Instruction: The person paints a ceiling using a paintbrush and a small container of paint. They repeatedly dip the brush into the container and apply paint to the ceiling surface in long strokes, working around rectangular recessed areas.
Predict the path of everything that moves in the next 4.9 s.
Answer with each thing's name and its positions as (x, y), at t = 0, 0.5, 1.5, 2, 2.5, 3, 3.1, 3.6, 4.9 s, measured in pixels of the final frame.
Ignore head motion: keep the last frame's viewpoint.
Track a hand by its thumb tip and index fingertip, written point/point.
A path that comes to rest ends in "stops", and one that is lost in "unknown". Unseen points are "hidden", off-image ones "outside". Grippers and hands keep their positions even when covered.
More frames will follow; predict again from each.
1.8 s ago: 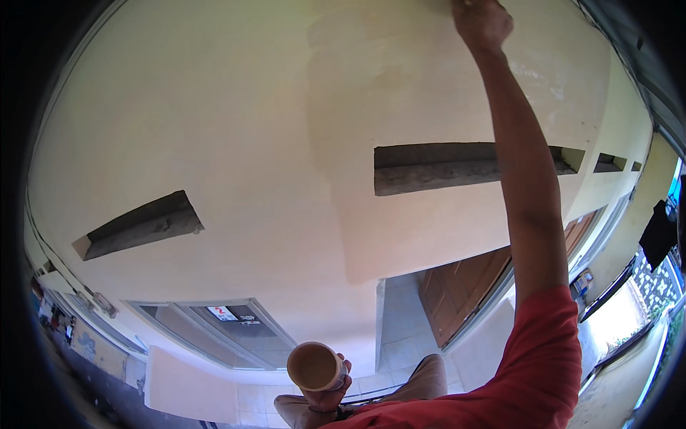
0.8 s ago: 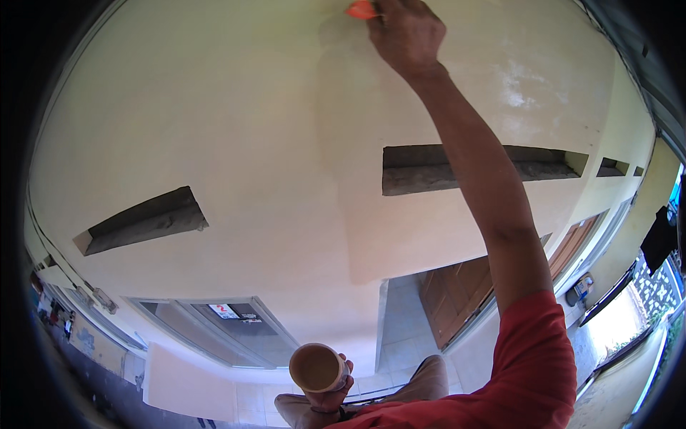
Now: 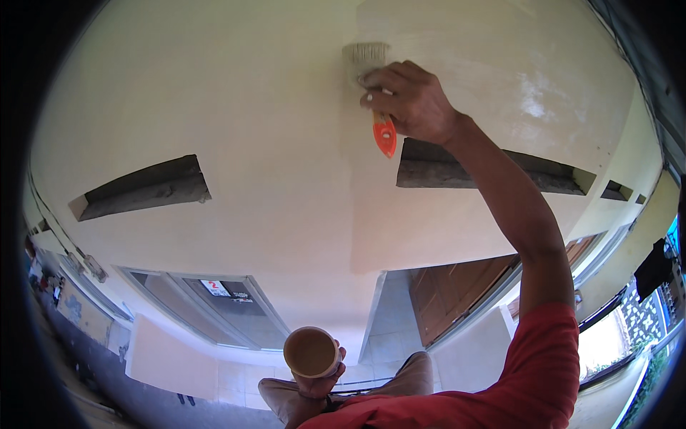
paintbrush with orange-tipped handle: (376, 97) (437, 56) (533, 10) (497, 46) (423, 120) (456, 113) (433, 136) (479, 114) (553, 88)
right hand: (380, 106)/(372, 103) outside (517, 11)/(519, 6) (488, 44)/(490, 38) (423, 114)/(425, 109) (455, 115)/(455, 113) (432, 131)/(433, 128) (478, 116)/(474, 113) (545, 84)/(552, 82)

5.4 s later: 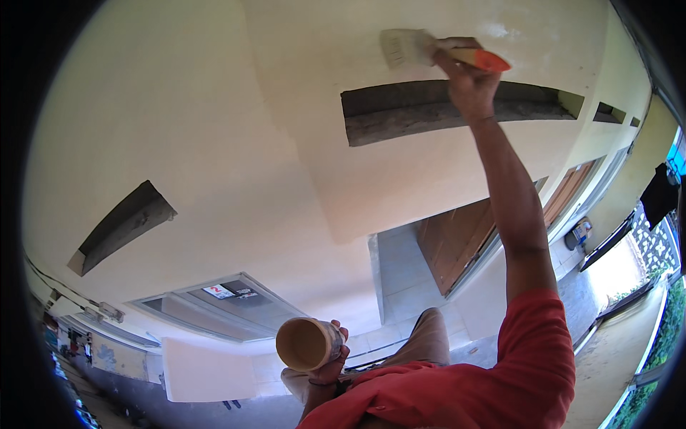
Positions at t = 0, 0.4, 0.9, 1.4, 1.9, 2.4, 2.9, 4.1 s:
paintbrush with orange-tipped handle: (445, 53) (528, 49) (428, 72) (446, 87) (482, 84) (546, 79) (372, 94) (363, 10)
right hand: (432, 55)/(438, 47) (516, 43)/(521, 41) (416, 76)/(420, 71) (438, 92)/(436, 81) (474, 86)/(480, 80) (535, 72)/(540, 72) (365, 98)/(360, 88) (352, 27)/(345, 21)

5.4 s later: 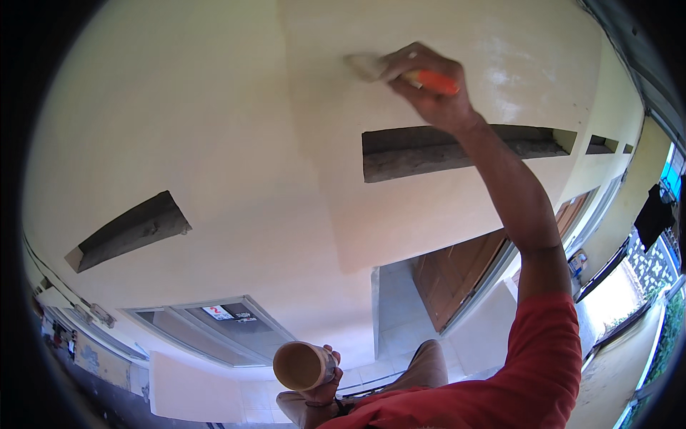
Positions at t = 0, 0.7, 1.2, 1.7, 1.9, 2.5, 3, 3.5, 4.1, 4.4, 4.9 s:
paintbrush with orange-tipped handle: (404, 74) outside outside (338, 188) (381, 284) (421, 322) (412, 332) (420, 328) (420, 327) (421, 327) (423, 321)
small round paint container: (302, 367) (301, 366) (301, 371) (306, 371) (307, 371) (319, 362) (317, 361) (322, 360) (323, 358) stops
left hand: (288, 364)/(310, 346) (289, 362)/(311, 344) (286, 370)/(308, 351) (289, 368)/(310, 351) (288, 370)/(311, 353) (304, 358)/(329, 343) (307, 357)/(327, 342) (313, 355)/(333, 339) (314, 352)/(335, 338) (314, 353)/(336, 340) (323, 345)/(345, 331)
right hand: (398, 74)/(398, 69) outside outside (321, 200)/(321, 189) (379, 281)/(381, 278) (425, 315)/(423, 318) (415, 323)/(413, 327) (424, 319)/(423, 324) stops

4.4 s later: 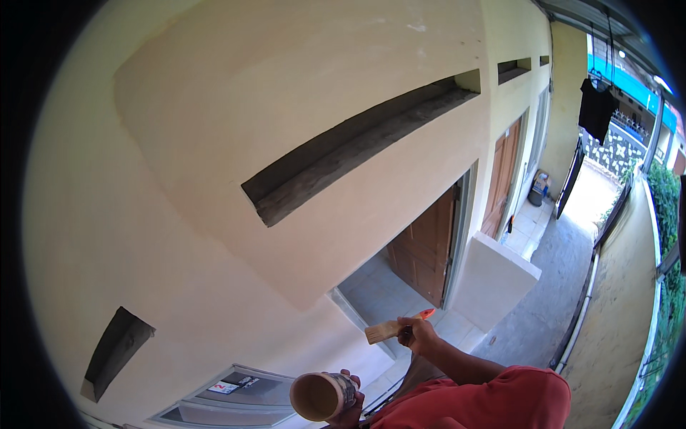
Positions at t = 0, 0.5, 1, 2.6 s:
paintbrush with orange-tipped handle: (401, 326) (400, 320) (397, 310) (323, 375)
small round paint container: (320, 396) (323, 393) (326, 388) (335, 387)
left hand: (310, 394)/(323, 374) (314, 384)/(328, 363) (313, 381)/(328, 360) (305, 400)/(314, 382)
right hand: (399, 317)/(401, 322) (398, 314)/(399, 318) (398, 303)/(395, 307) (320, 385)/(314, 376)

